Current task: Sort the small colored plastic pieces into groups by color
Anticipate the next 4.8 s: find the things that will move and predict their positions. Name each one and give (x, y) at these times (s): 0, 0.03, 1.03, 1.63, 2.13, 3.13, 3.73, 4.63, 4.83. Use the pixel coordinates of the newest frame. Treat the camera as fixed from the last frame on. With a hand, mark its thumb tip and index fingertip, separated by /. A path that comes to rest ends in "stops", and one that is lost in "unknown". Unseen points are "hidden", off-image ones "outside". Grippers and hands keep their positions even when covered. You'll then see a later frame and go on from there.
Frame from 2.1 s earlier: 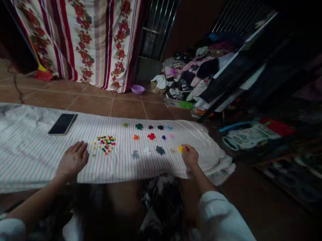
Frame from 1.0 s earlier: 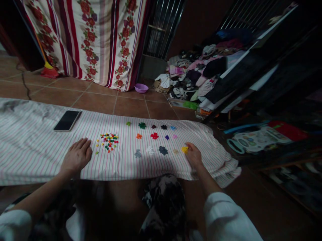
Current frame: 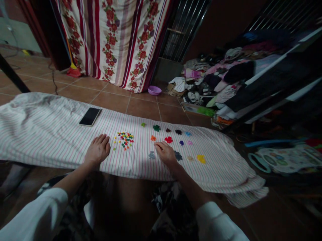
small dark green plastic piece: hidden hidden (132, 137) (132, 136) (135, 136) (145, 140) (160, 130) (159, 128) (158, 128)
right hand: (157, 146)/(154, 144) (155, 146)/(152, 145) (134, 138)/(130, 138) (134, 137)/(131, 137) (137, 138)/(133, 136) (147, 142)/(143, 140) (162, 132)/(158, 129) (161, 129)/(157, 126) (160, 128)/(157, 126)

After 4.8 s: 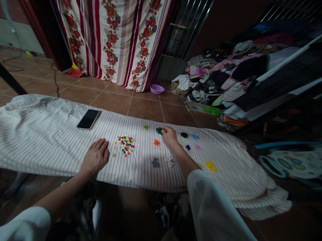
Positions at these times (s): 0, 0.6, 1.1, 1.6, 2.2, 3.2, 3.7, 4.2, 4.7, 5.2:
small white plastic piece: hidden hidden hidden hidden (128, 139) (133, 139) (141, 139) (148, 138) (167, 140) (173, 152)
right hand: (164, 130)/(160, 128) (144, 137)/(140, 137) (135, 144)/(131, 144) (134, 142)/(129, 141) (131, 143)/(127, 141) (136, 142)/(131, 140) (144, 141)/(139, 139) (150, 141)/(147, 139) (168, 143)/(166, 140) (176, 155)/(171, 151)

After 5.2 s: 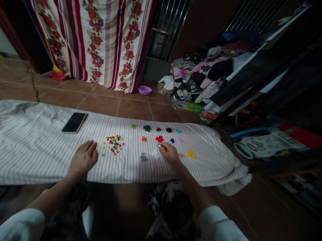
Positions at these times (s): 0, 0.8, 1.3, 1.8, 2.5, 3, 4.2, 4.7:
small white plastic piece: (159, 145) (158, 154) (158, 154) (158, 154) hidden hidden hidden hidden
right hand: (161, 148)/(157, 145) (161, 156)/(157, 153) (162, 157)/(158, 152) (163, 156)/(158, 151) (145, 149)/(139, 146) (122, 146)/(117, 145) (114, 143)/(115, 144) (115, 142)/(113, 142)

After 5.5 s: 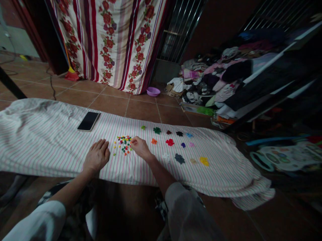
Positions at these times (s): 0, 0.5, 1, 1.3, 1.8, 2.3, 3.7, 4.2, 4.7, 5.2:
small orange plastic piece: (131, 141) (147, 137) (155, 138) (156, 140) (156, 140) (156, 140) (156, 140) hidden hidden hidden
small yellow plastic piece: hidden hidden (133, 139) (133, 139) (133, 139) (133, 139) (133, 139) (131, 139) (137, 139) (161, 143)
right hand: (132, 145)/(131, 144) (147, 140)/(145, 138) (159, 139)/(154, 137) (158, 140)/(153, 138) (159, 140)/(154, 139) (159, 140)/(154, 138) (132, 139)/(130, 139) (132, 140)/(130, 141) (138, 141)/(135, 139) (162, 144)/(160, 142)

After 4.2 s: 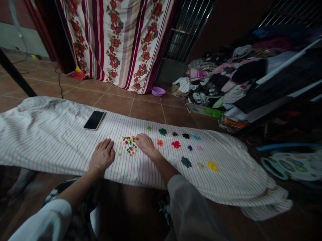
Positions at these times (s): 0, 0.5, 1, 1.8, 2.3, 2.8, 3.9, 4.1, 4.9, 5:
small yellow plastic piece: (136, 139) (141, 139) (166, 145) (216, 167) (215, 167) (215, 167) hidden hidden hidden hidden
right hand: (136, 140)/(135, 141) (143, 142)/(140, 140) (168, 146)/(166, 144) (219, 167)/(218, 166) unknown

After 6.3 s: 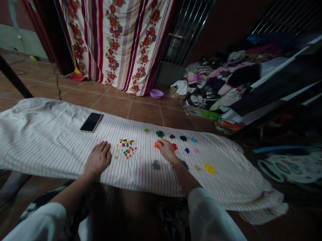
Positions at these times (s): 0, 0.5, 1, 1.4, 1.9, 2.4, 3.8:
right hand: (159, 143)/(156, 143) (161, 145)/(155, 143) (158, 142)/(154, 141) (136, 144)/(133, 144) (126, 145)/(123, 145) (124, 146)/(123, 146) (127, 145)/(125, 145)

